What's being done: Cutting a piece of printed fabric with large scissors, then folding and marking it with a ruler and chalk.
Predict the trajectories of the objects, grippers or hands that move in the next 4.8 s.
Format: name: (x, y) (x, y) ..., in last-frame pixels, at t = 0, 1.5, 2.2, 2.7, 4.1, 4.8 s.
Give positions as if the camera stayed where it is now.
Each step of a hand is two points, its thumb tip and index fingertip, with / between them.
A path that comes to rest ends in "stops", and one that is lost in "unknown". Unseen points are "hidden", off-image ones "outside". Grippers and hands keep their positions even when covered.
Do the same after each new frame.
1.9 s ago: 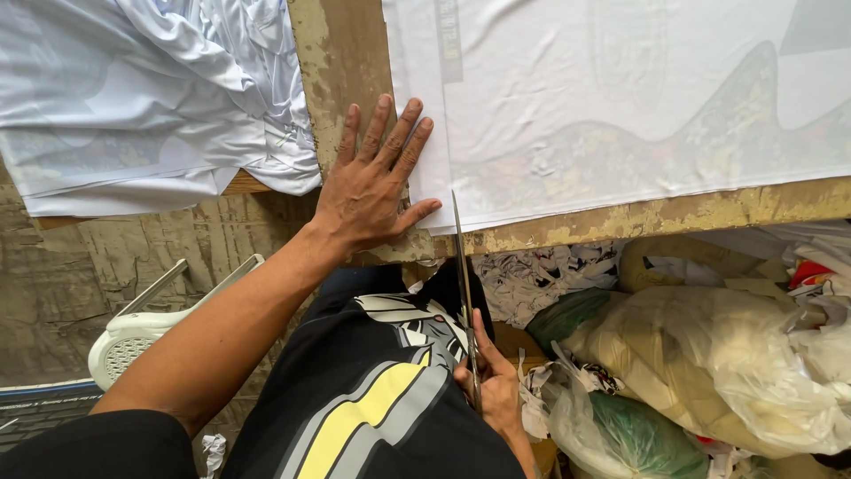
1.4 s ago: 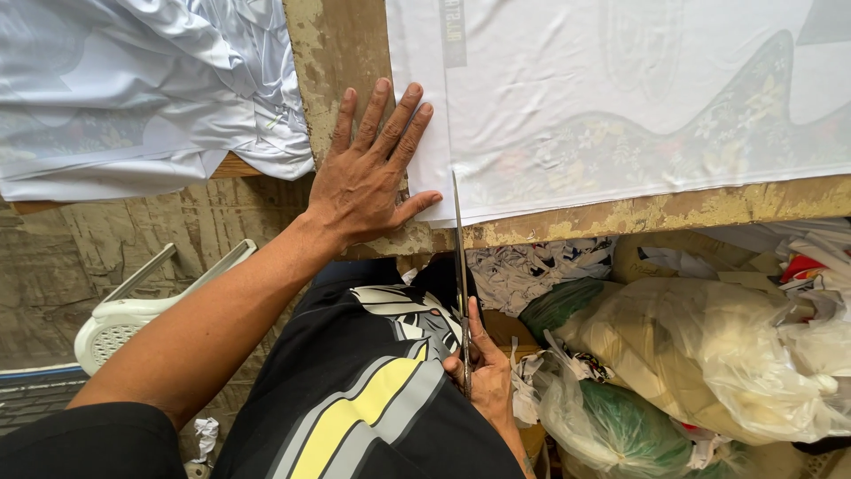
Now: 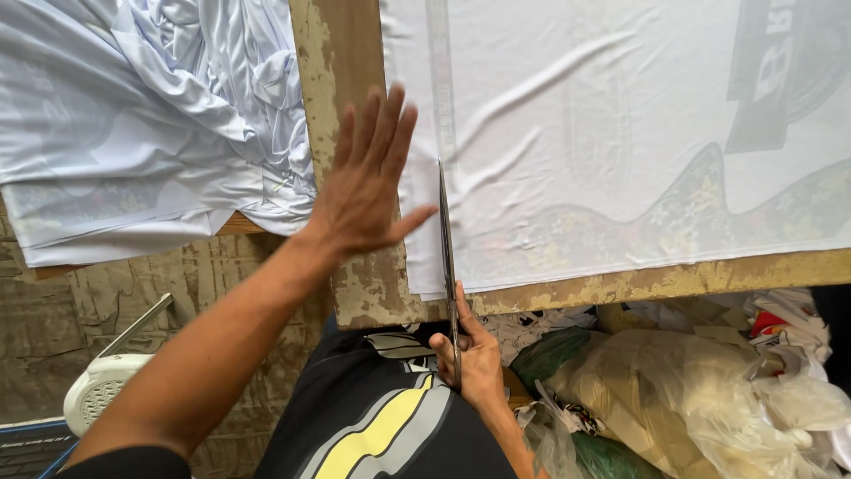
large metal scissors: (449, 277) (443, 130) (440, 35) outside (467, 106) outside
left hand: (445, 205)/(405, 109) (420, 77)/outside (422, 84)/outside (421, 79)/outside (387, 36)/outside unknown
right hand: (434, 332)/(461, 284) (421, 168)/(446, 145) (424, 65)/(449, 61) outside (490, 155)/(484, 102) outside

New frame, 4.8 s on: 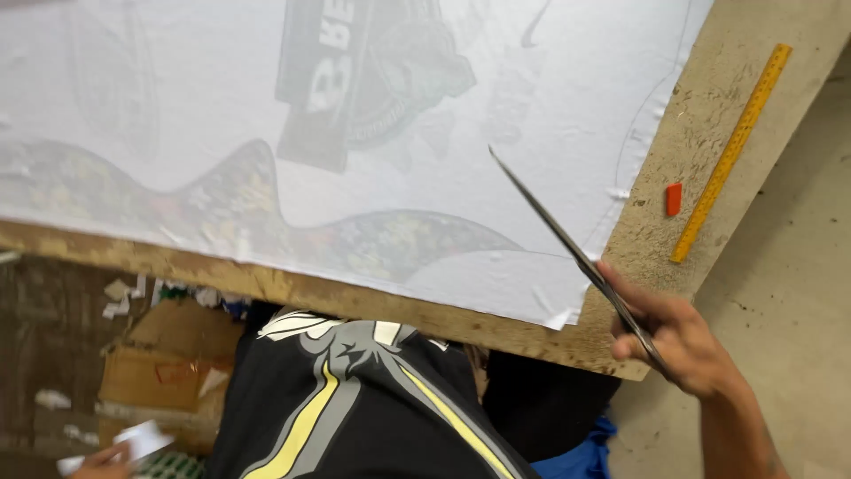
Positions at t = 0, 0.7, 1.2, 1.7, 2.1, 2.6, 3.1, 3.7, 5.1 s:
large metal scissors: (590, 270) (710, 356) (660, 334) (664, 335) (619, 325) (575, 326) (545, 328) (517, 319) (458, 308)
right hand: (607, 345)/(600, 265) (739, 402)/(707, 349) (695, 376)/(658, 325) (690, 378)/(656, 323) (654, 370)/(626, 312) (601, 362)/(576, 313) (569, 365)/(542, 313) (545, 365)/(522, 304) (480, 349)/(463, 296)

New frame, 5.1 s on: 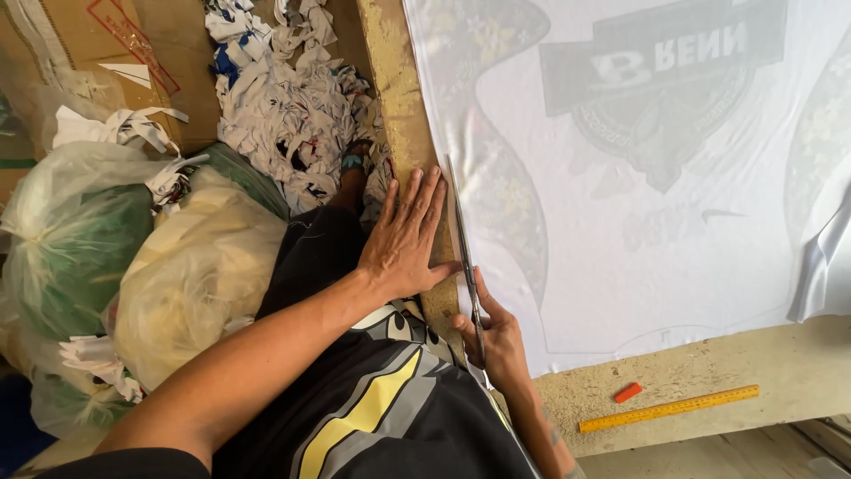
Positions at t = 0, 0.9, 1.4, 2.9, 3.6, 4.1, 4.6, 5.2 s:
large metal scissors: (469, 277) (480, 308) (473, 242) (456, 149) (440, 86) (436, 35) outside outside
left hand: (464, 270)/(446, 184) (444, 162)/(429, 75) (445, 161)/(426, 74) (440, 169)/(425, 73) (412, 20)/outside outside outside outside
right hand: (452, 318)/(475, 276) (474, 361)/(482, 318) (465, 286)/(470, 246) (430, 201)/(456, 165) (421, 144)/(443, 115) (413, 99)/(439, 75) (398, 62)/(429, 40) (387, 16)/(420, 4)

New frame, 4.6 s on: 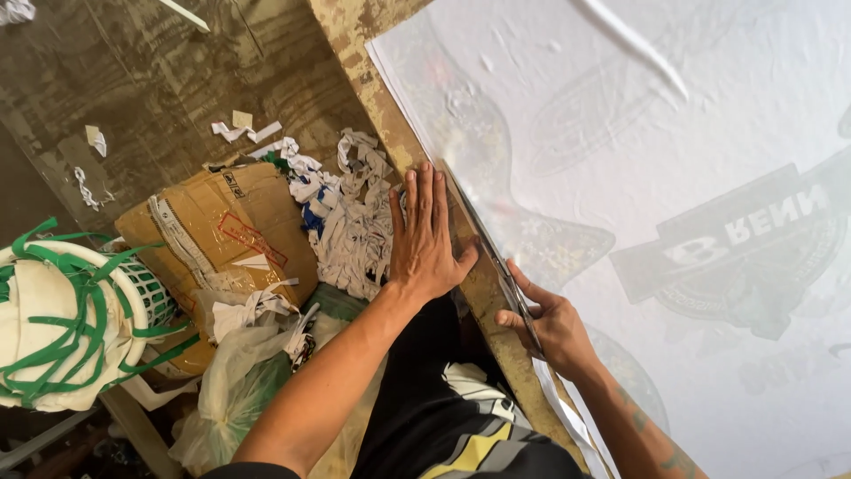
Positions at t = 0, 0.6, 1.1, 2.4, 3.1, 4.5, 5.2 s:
large metal scissors: (503, 269) (487, 253) (474, 220) (428, 146) outside outside outside
white printed fabric panel: (678, 233) (678, 233) (678, 233) (678, 233) (678, 233) (593, 231) (580, 246)
long thin white fabric offcut strip: (556, 392) (556, 392) (556, 392) (423, 184) (299, 321) hidden hidden
left hand: (475, 244)/(441, 177) (426, 154)/(389, 81) (427, 158)/(388, 81) (427, 165)/(389, 100) (265, 325)/(256, 299) (291, 59)/(298, 50) outside
right hand: (494, 323)/(508, 275) (476, 293)/(493, 251) (460, 260)/(476, 221) (411, 195)/(433, 162) outside outside (809, 457)/(810, 458)

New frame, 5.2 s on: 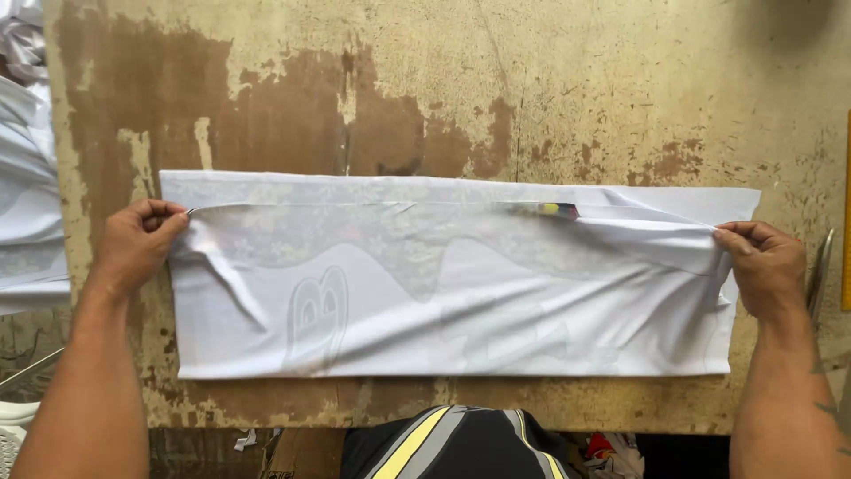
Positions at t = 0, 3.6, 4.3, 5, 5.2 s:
white printed fabric panel: (452, 279) (379, 254) (379, 254) (511, 299) (540, 306)
left hand: (186, 217)/(180, 213) (194, 305)/(145, 286) (153, 228)/(168, 249) (651, 261)/(657, 256) (684, 280)/(694, 278)
right hand: (717, 232)/(720, 229) (557, 48)/(577, 33) (641, 389)/(657, 380) (634, 389)/(649, 373) (639, 391)/(652, 374)

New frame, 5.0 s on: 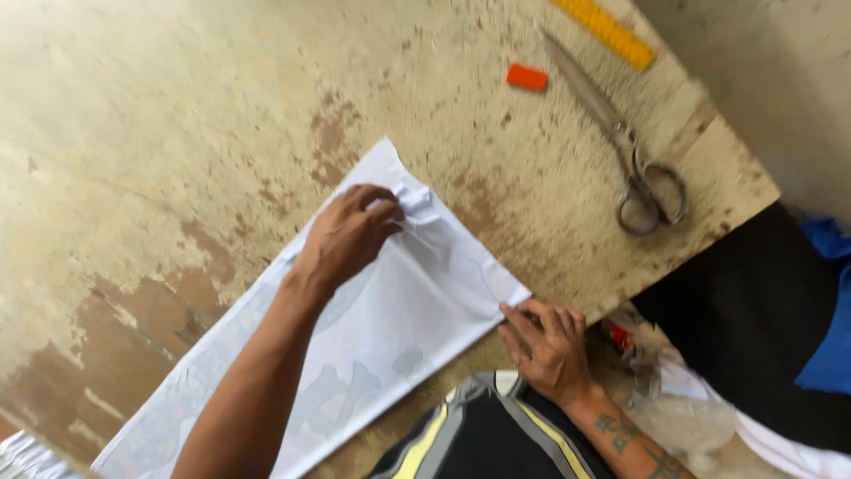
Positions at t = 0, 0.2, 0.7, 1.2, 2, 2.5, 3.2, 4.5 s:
white printed fabric panel: (346, 339) (353, 338) (357, 346) (356, 327) (345, 322) (352, 329) (347, 328) (315, 347)
left hand: (399, 226)/(398, 220) (387, 252)/(386, 249) (377, 292)/(385, 292) (395, 197)/(398, 171) (378, 205)/(375, 182) (394, 182)/(392, 158) (384, 255)/(392, 217) (282, 337)/(246, 318)
right hand: (501, 331)/(503, 307) (505, 330)/(503, 308) (494, 299)/(526, 271) (502, 300)/(524, 299) (500, 304)/(527, 301) (499, 297)/(529, 302) (502, 299)/(527, 304) (385, 301)/(363, 249)

